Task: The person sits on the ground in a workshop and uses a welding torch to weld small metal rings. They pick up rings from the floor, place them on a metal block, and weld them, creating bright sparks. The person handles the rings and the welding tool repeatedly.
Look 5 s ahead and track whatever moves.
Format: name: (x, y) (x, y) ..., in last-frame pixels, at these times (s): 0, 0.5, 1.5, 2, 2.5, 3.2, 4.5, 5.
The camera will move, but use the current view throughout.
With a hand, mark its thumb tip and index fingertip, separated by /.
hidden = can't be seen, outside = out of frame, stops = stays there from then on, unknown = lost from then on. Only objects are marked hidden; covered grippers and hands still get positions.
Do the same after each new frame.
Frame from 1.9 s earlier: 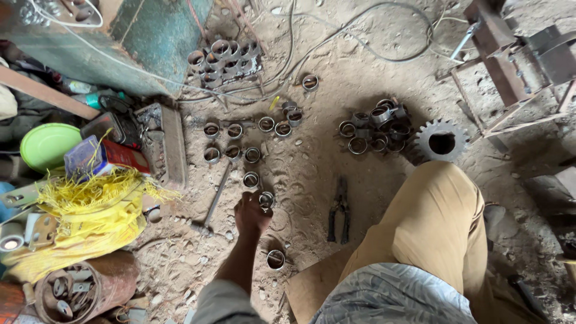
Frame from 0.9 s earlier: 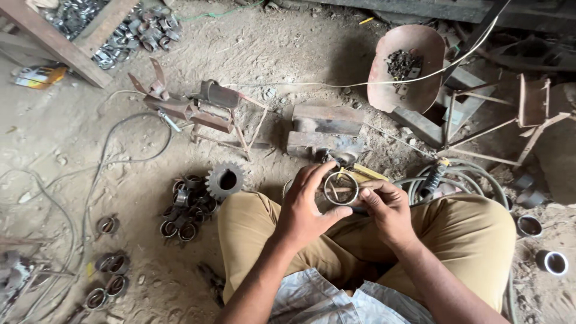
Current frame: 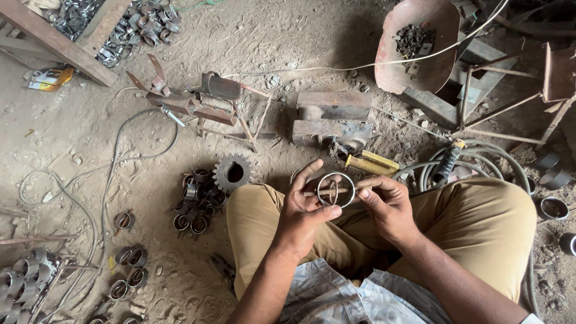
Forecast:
metal ring with cross pin: (336, 190) (337, 189) (333, 184) (335, 179) (349, 125) stops
yellow and black welding electrode holder: (447, 162) (447, 162) (447, 162) (447, 162) (447, 162) (447, 162) (449, 162) (460, 142)
left hand: (337, 211)/(321, 162) (342, 211)/(327, 166) (317, 191)/(318, 186) (326, 192)/(323, 178) (332, 193)/(330, 182) (335, 202)/(335, 192) (332, 194)/(331, 181) (335, 195)/(335, 184)
right hand: (364, 193)/(359, 187) (366, 191)/(361, 185) (358, 189)/(354, 183) (354, 182)/(350, 181) (366, 129)/(363, 129) (367, 131)/(362, 126) (442, 131)/(445, 148) (475, 116)/(455, 124)

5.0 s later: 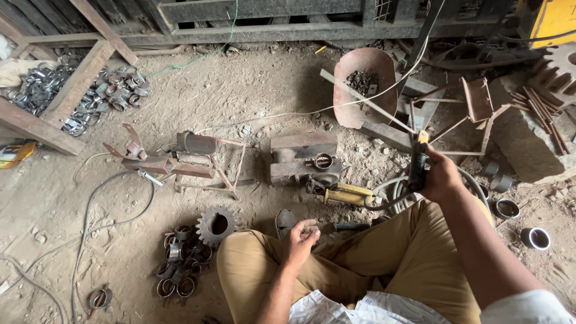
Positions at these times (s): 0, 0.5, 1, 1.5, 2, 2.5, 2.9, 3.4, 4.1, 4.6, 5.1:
yellow and black welding electrode holder: (419, 162) (447, 179) (424, 201) (428, 223) (426, 233) stops
left hand: (321, 228)/(319, 217) (323, 192)/(313, 171) (323, 173)/(315, 151) (321, 174)/(313, 155) (320, 173)/(317, 163) stops
right hand: (424, 139)/(411, 148) (438, 177)/(436, 176) (408, 200)/(421, 187) (418, 219)/(424, 214) (414, 231)/(421, 226) (414, 232)/(421, 226) (412, 232)/(420, 225) (412, 229)/(422, 223) stops

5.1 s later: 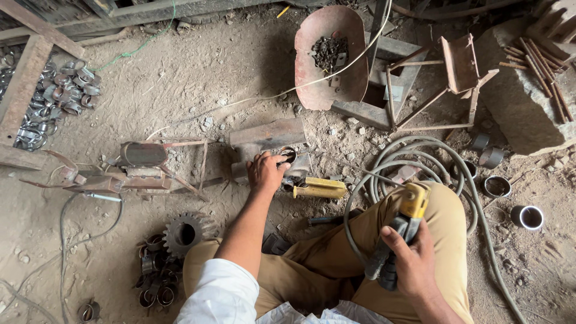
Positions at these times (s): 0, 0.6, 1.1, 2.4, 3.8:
yellow and black welding electrode holder: (404, 227) (403, 228) (405, 228) (397, 229) (395, 234)
right hand: (384, 230)/(396, 215) (384, 231)/(396, 217) (384, 231)/(397, 215) (379, 233)/(391, 213) (373, 242)/(389, 215)

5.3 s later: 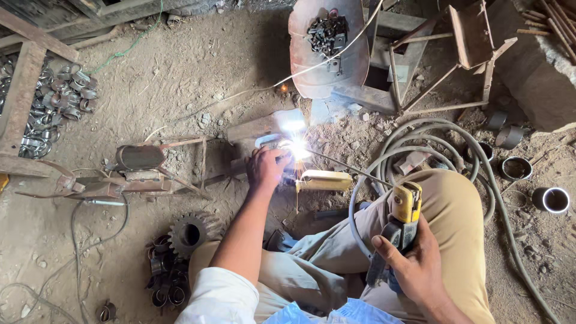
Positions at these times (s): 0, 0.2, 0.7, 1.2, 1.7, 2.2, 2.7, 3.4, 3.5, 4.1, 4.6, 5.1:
yellow and black welding electrode holder: (400, 228) (402, 228) (404, 228) (401, 226) (417, 226) (405, 224) (403, 224) (413, 227) stops
left hand: (290, 160)/(284, 151) (290, 159)/(282, 153) (291, 159)/(285, 149) (283, 159)/(275, 138) (289, 159)/(270, 141) (287, 160)/(268, 144) (287, 161)/(269, 147) (288, 160)/(269, 146) (288, 161)/(270, 148) (282, 165)/(280, 159) (279, 157)/(278, 157) (290, 156)/(288, 155)
right hand: (378, 240)/(391, 220) (379, 239)/(393, 214) (381, 237)/(396, 210) (378, 237)/(393, 213) (392, 231)/(408, 215) (384, 234)/(399, 209) (381, 234)/(394, 211) (391, 233)/(408, 213) stops

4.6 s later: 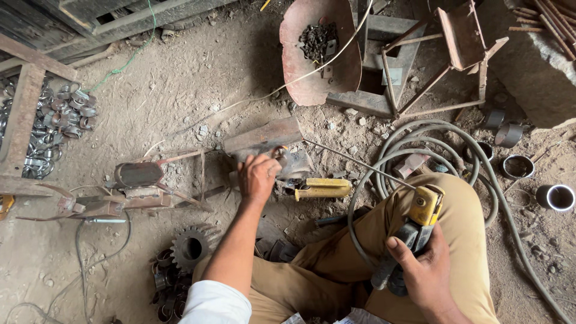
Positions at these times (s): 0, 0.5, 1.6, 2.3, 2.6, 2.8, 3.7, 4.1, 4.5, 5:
yellow and black welding electrode holder: (415, 232) (415, 230) (411, 226) (403, 232) (407, 232) (405, 233) (408, 232) (404, 231) (401, 230) (408, 229)
left hand: (278, 165)/(276, 165) (289, 164)/(286, 163) (290, 167)/(287, 168) (291, 180)/(289, 172) (290, 184)/(287, 166) (290, 183)/(287, 166) (290, 183)/(287, 166) (290, 185)/(286, 166) (287, 182)/(286, 174) (289, 183)/(286, 166)
right hand: (392, 240)/(408, 222) (392, 238)/(409, 220) (388, 236)/(405, 216) (382, 240)/(395, 224) (385, 241)/(399, 221) (382, 241)/(396, 219) (386, 240)/(401, 221) (383, 240)/(396, 218) (382, 239)/(394, 229) (388, 237)/(401, 222)

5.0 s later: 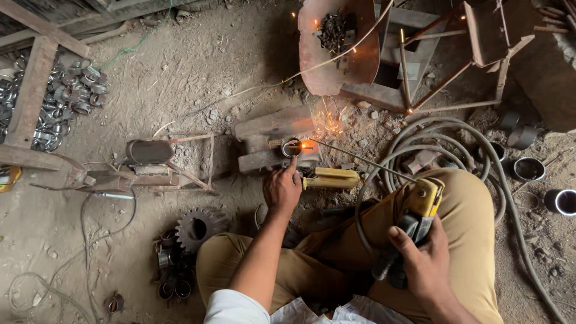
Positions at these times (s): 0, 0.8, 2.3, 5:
metal ring with cross pin: (292, 148) (292, 148) (284, 139) (188, 306)
yellow and black welding electrode holder: (415, 223) (408, 224) (431, 215) hidden
left hand: (296, 172)/(295, 155) (296, 173)/(293, 158) (277, 165)/(273, 161) outside
right hand: (394, 230)/(408, 216) (390, 231)/(403, 218) (414, 216)/(426, 205) unknown

